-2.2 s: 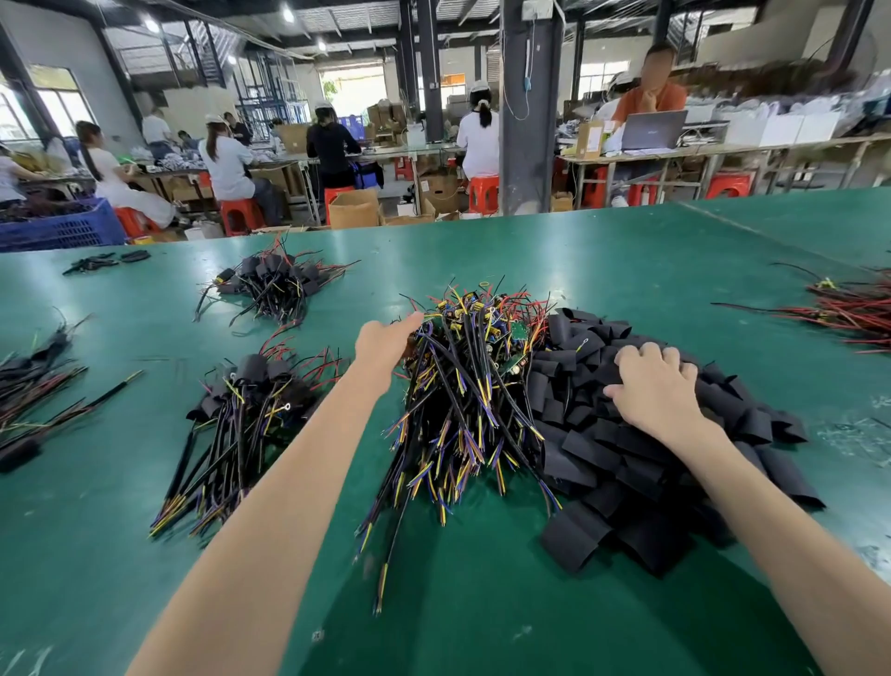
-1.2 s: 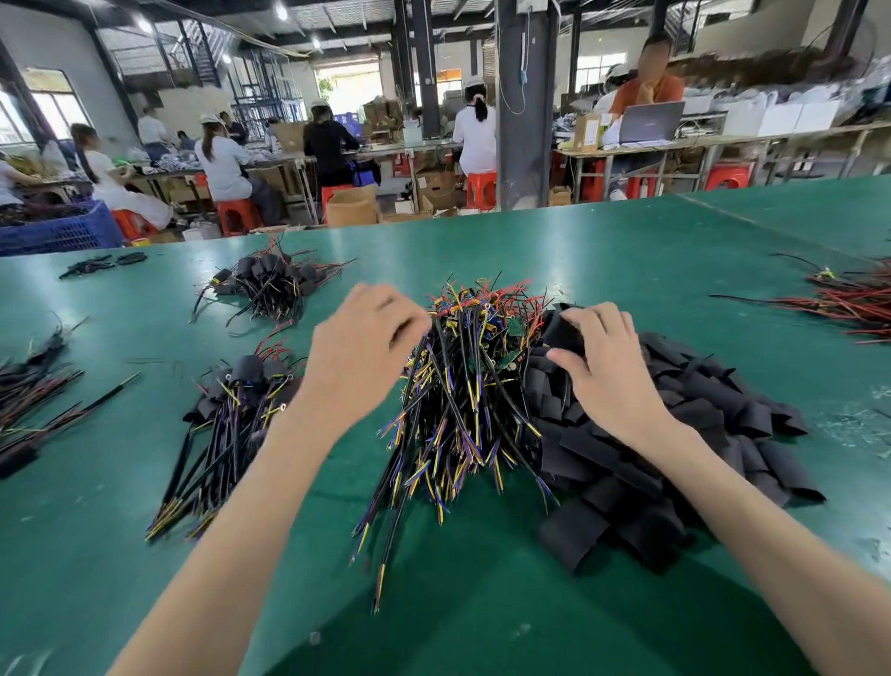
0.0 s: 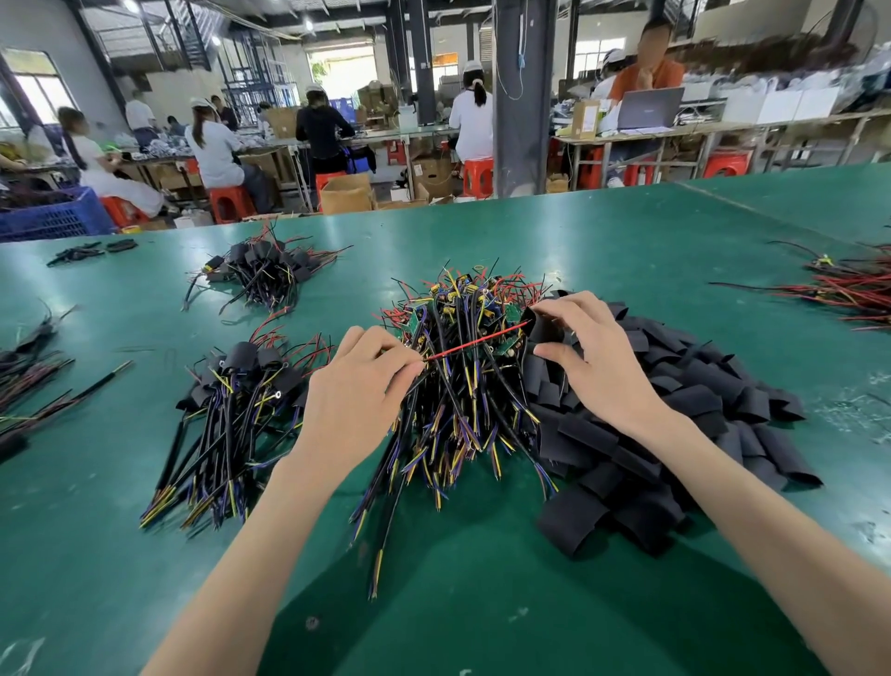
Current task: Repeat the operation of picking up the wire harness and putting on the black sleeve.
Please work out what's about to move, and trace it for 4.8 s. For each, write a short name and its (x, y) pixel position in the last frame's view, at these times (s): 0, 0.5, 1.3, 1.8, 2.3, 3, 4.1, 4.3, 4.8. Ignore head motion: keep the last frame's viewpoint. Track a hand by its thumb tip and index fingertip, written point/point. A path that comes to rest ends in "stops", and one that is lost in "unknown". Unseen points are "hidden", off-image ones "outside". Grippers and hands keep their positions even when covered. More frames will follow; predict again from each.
wire harness with small circuit board: (415, 364) (439, 378) (446, 372) (445, 368) (449, 370) (451, 373) (457, 382) (453, 377) (453, 376)
black sleeve: (544, 329) (493, 366) (484, 372) (484, 369) (489, 367) (488, 374) (486, 382) stops
left hand: (417, 361)/(415, 364) (455, 388)/(457, 346) (454, 385)/(447, 364) (443, 380)/(447, 355) (447, 380)/(455, 358) (448, 382)/(456, 355) (445, 375)/(457, 357) (440, 372)/(445, 349) (448, 376)/(449, 355)
right hand: (540, 347)/(533, 310) (499, 382)/(497, 342) (488, 392)/(479, 353) (497, 397)/(483, 357) (498, 397)/(488, 355) (489, 390)/(477, 352) (479, 403)/(474, 364) stops

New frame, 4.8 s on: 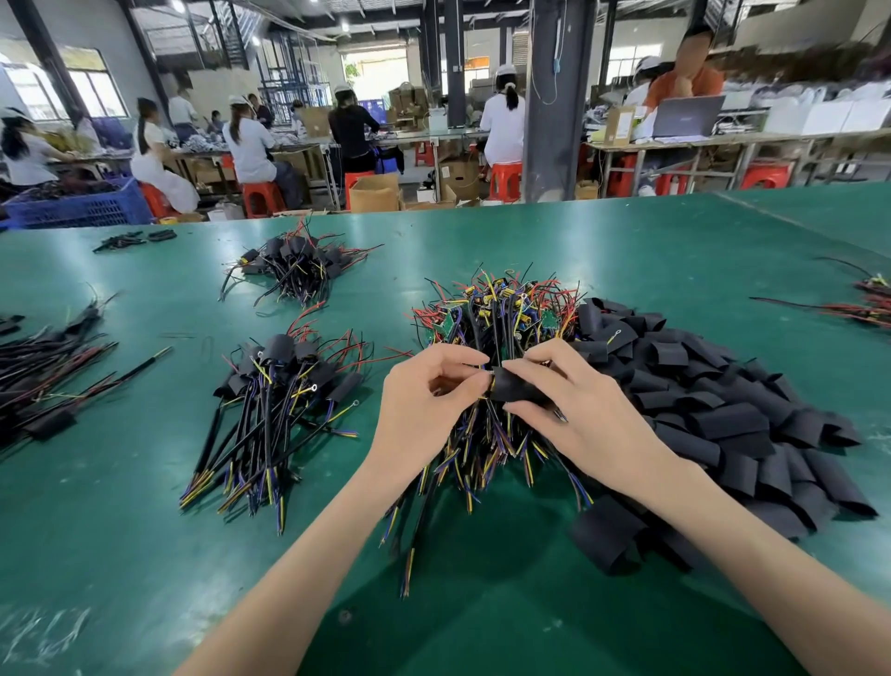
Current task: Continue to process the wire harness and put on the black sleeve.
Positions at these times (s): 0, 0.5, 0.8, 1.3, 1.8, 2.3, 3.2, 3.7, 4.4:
wire harness with small circuit board: (490, 379) (490, 380) (486, 379) (259, 323) hidden hidden hidden hidden hidden
black sleeve: (515, 385) (515, 383) (510, 382) (277, 312) (285, 326) (294, 341) stops
wire harness with small circuit board: hidden hidden hidden hidden hidden (458, 302) (469, 282) (436, 210) (423, 336)
left hand: (484, 379)/(488, 358) (484, 384)/(478, 365) (481, 382)/(477, 363) (257, 321)/(257, 317) (346, 312)/(352, 311) (463, 299)/(452, 287) (470, 270)/(474, 263) (424, 151)/(472, 143) (430, 331)/(428, 332)
right hand: (511, 408)/(508, 368) (512, 402)/(508, 365) (508, 401)/(505, 355) (622, 359)/(614, 334) (603, 373)/(609, 358) (604, 371)/(611, 355) (610, 372)/(611, 351) (575, 371)/(571, 358) (584, 376)/(583, 348)

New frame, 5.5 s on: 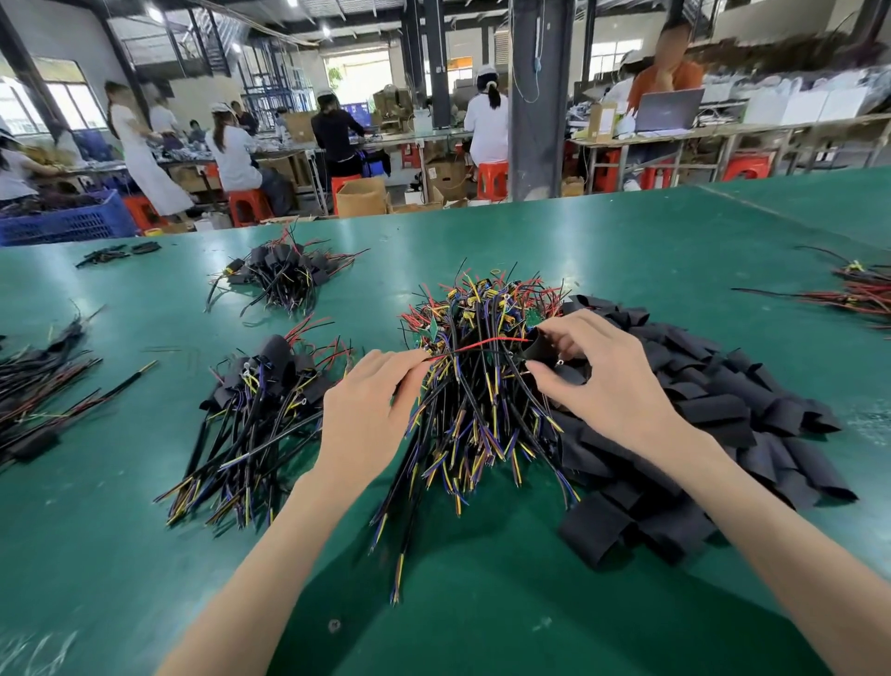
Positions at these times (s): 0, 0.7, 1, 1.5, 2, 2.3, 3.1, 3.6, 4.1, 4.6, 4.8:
wire harness with small circuit board: (423, 361) (421, 359) (422, 361) (475, 385) (470, 395) (470, 393) (468, 387) (473, 396) (475, 404) (463, 416) (455, 402)
black sleeve: (542, 348) (543, 344) (541, 346) (502, 389) (518, 390) (517, 386) (504, 392) (508, 396) (498, 402) (483, 409) (478, 390)
left hand: (422, 363)/(424, 357) (419, 360)/(420, 354) (417, 358)/(421, 357) (459, 404)/(482, 352) (434, 369)/(453, 351) (455, 401)/(458, 392) (444, 384)/(451, 398) (454, 397)/(459, 403) (464, 404)/(469, 411) (461, 408)/(457, 412) (447, 389)/(444, 395)
right hand: (532, 363)/(536, 334) (533, 359)/(537, 330) (533, 361)/(536, 331) (504, 408)/(499, 374) (513, 402)/(508, 378) (512, 402)/(505, 372) (506, 410)/(498, 370) (504, 412)/(492, 376) (498, 420)/(489, 383) (490, 422)/(481, 387) (484, 400)/(479, 355)

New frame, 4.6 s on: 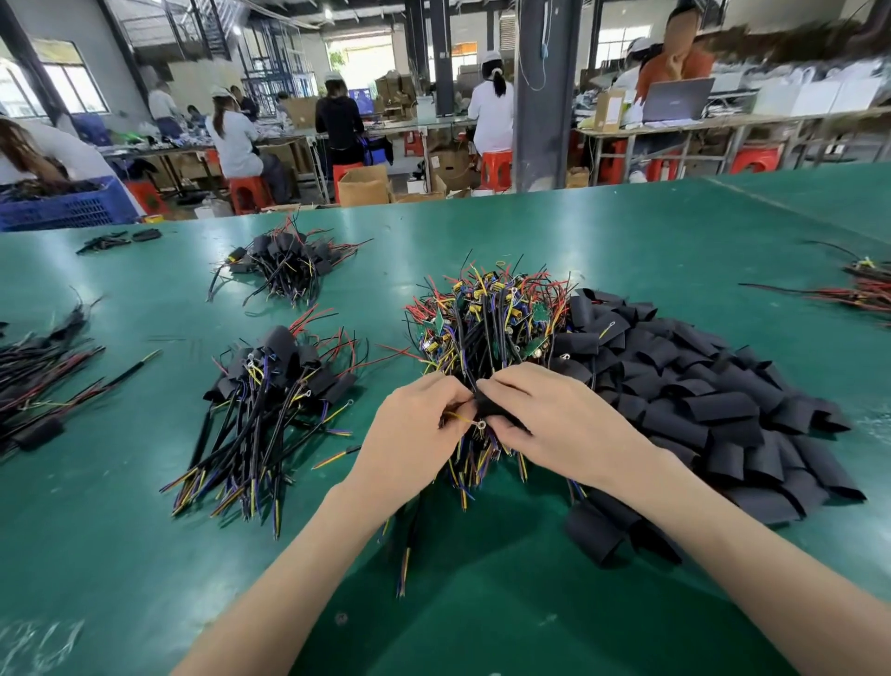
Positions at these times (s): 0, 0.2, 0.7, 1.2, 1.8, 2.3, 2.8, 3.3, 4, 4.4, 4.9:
wire harness with small circuit board: (471, 410) (462, 396) (258, 336) hidden hidden hidden hidden hidden hidden hidden hidden
black sleeve: (490, 403) (486, 385) (257, 318) hidden hidden hidden hidden hidden hidden hidden hidden
wire harness with small circuit board: hidden hidden hidden hidden (440, 302) (389, 279) (408, 339) (428, 366) (439, 377) (454, 376) (479, 377)
black sleeve: hidden hidden hidden hidden hidden (606, 356) (571, 344) (568, 350) (550, 359) (531, 371) (517, 377)
left hand: (468, 402)/(464, 405) (455, 383)/(452, 389) (265, 377)/(268, 324) (338, 345)/(345, 326) (435, 288)/(437, 290) (388, 256)/(419, 271) (435, 336)/(439, 353) (440, 360)/(438, 375) (440, 392)/(457, 354) (467, 382)/(468, 364) (477, 391)/(482, 365)
right hand: (497, 417)/(488, 381) (492, 394)/(487, 349) (652, 315)/(641, 306) (576, 392)/(557, 371) (577, 382)/(572, 349) (590, 360)/(603, 329) (552, 363)/(564, 328) (551, 370)/(558, 333) (548, 383)/(542, 342) (534, 389)/(531, 347) (516, 399)/(512, 356)

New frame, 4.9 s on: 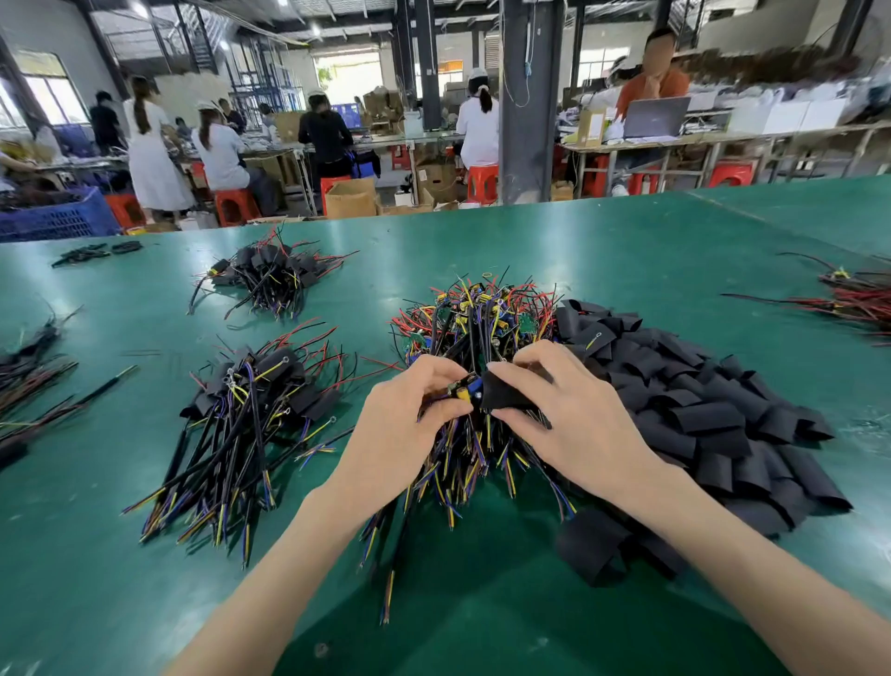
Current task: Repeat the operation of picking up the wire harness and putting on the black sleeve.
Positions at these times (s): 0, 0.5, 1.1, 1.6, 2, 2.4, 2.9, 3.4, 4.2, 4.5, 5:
wire harness with small circuit board: (465, 390) (470, 402) (467, 403) (336, 322) (256, 373) hidden hidden hidden hidden hidden hidden
black sleeve: (504, 390) (502, 401) (497, 408) (365, 295) hidden hidden hidden hidden hidden hidden hidden
wire harness with small circuit board: hidden hidden hidden hidden hidden hidden hidden (454, 298) (391, 327) (402, 383) (411, 380)
left hand: (464, 405)/(468, 379) (467, 407)/(469, 383) (459, 407)/(463, 379) (337, 320)/(332, 313) (240, 392)/(246, 359) (383, 299)/(400, 291) (439, 294)/(446, 295) (455, 294)/(441, 298) (416, 317)/(419, 329) (423, 376)/(425, 388) (420, 373)/(421, 385)
right hand: (503, 413)/(499, 369) (501, 416)/(489, 374) (493, 426)/(482, 381) (570, 336)/(577, 307) (605, 384)/(618, 361) (595, 391)/(591, 351) (597, 397)/(592, 365) (596, 393)/(593, 371) (587, 387)/(588, 368) (589, 386)/(598, 378) (581, 356)/(584, 322)

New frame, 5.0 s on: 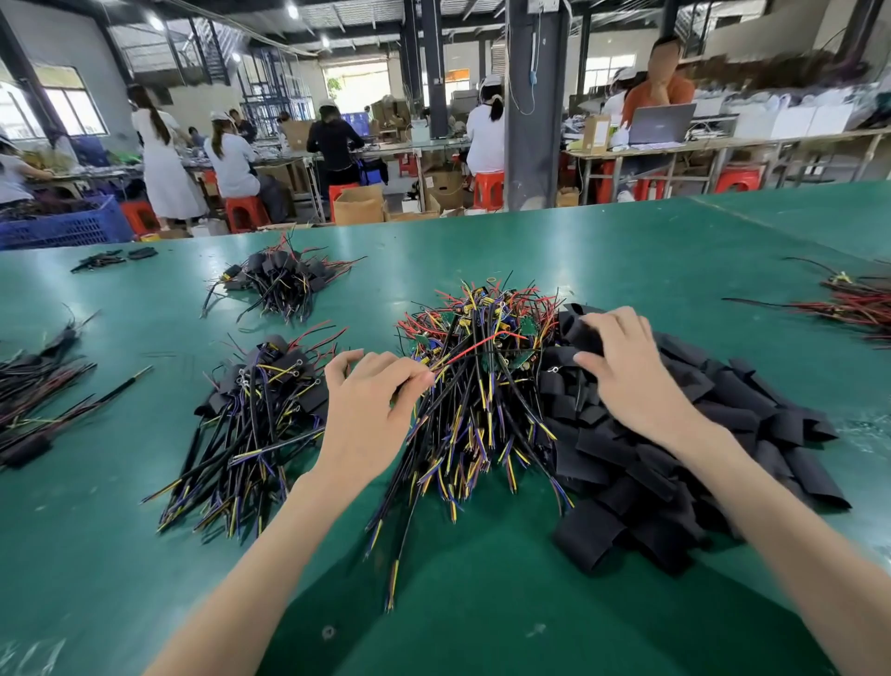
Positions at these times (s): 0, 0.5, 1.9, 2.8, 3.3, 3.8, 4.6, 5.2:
wire harness with small circuit board: (415, 379) (417, 373) (431, 378) (471, 387) (474, 382) (474, 381) (469, 402) (464, 410)
black sleeve: (586, 336) (554, 357) (549, 353) (518, 370) (515, 370) (512, 373) (493, 399) (486, 407)
left hand: (423, 372)/(424, 384) (418, 365)/(419, 373) (430, 372)/(433, 373) (465, 412)/(440, 337) (458, 384)/(458, 408) (454, 382)/(450, 407) (468, 403)/(457, 424) (465, 407)/(454, 427)
right hand: (580, 357)/(583, 324) (548, 375)/(547, 342) (544, 376)/(544, 343) (518, 387)/(520, 356) (512, 395)/(516, 351) (508, 387)/(509, 353) (497, 413)/(481, 375) (490, 422)/(480, 386)

